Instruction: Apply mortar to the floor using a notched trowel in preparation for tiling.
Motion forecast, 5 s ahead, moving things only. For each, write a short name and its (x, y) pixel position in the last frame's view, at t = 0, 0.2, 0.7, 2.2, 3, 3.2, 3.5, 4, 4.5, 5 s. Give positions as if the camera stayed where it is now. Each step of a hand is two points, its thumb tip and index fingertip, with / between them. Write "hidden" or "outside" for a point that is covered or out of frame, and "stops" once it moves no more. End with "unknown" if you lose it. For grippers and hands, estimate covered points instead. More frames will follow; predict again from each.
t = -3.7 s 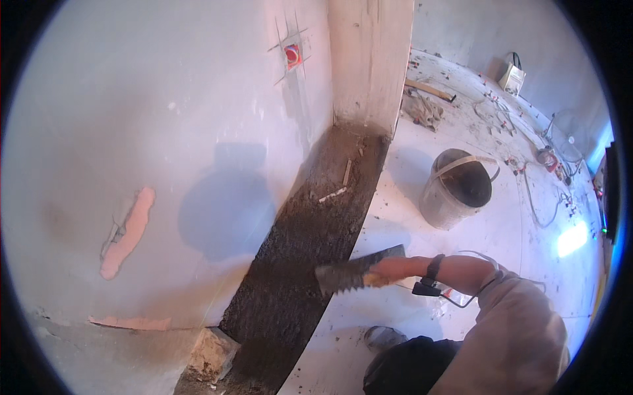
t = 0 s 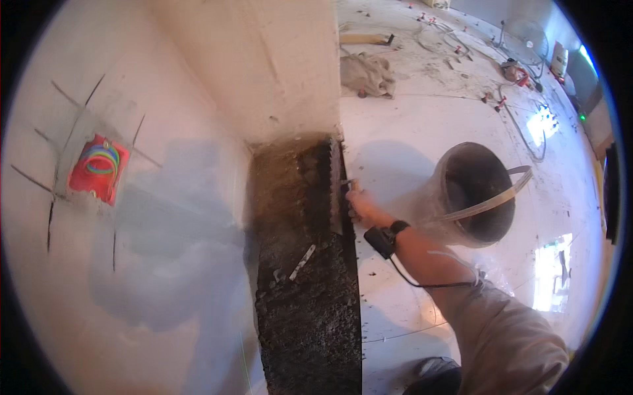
notched steel trowel: (336, 186) (333, 185) (358, 294) (361, 366) (358, 299) (345, 223) (335, 219) (322, 296) (355, 316) (361, 352)
right hand: (349, 189)/(351, 195) (344, 188)/(347, 195) (361, 298)/(368, 305) (380, 350)/(378, 366) (374, 270)/(369, 290) (365, 207)/(358, 227) (354, 205)/(347, 223) (343, 270)/(349, 292) (389, 319)/(384, 312) (395, 335)/(386, 338)

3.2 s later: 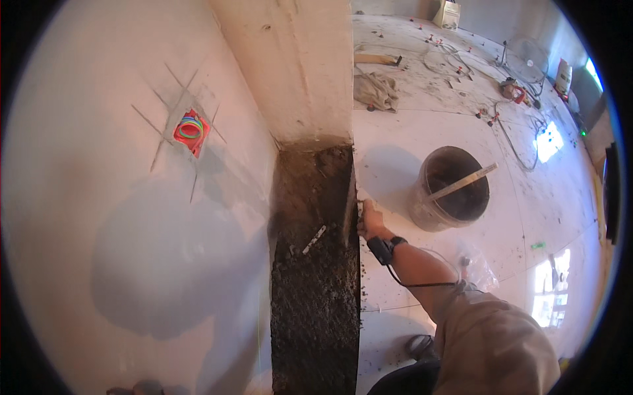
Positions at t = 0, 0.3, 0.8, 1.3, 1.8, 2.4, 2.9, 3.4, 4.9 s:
notched steel trowel: (351, 209) (343, 205) (329, 261) (355, 282) (359, 320) (388, 251) (407, 253) (407, 253) hidden
left hand: outside/(136, 388) (167, 389)/(135, 388) (166, 391)/(135, 389) outside outside outside/(130, 394) outside outside unknown
right hand: (367, 198)/(361, 214) (359, 195)/(352, 211) (347, 243)/(351, 261) (384, 289)/(380, 282) (388, 307)/(381, 310) (395, 262)/(394, 252) (500, 316)/(506, 314) unknown

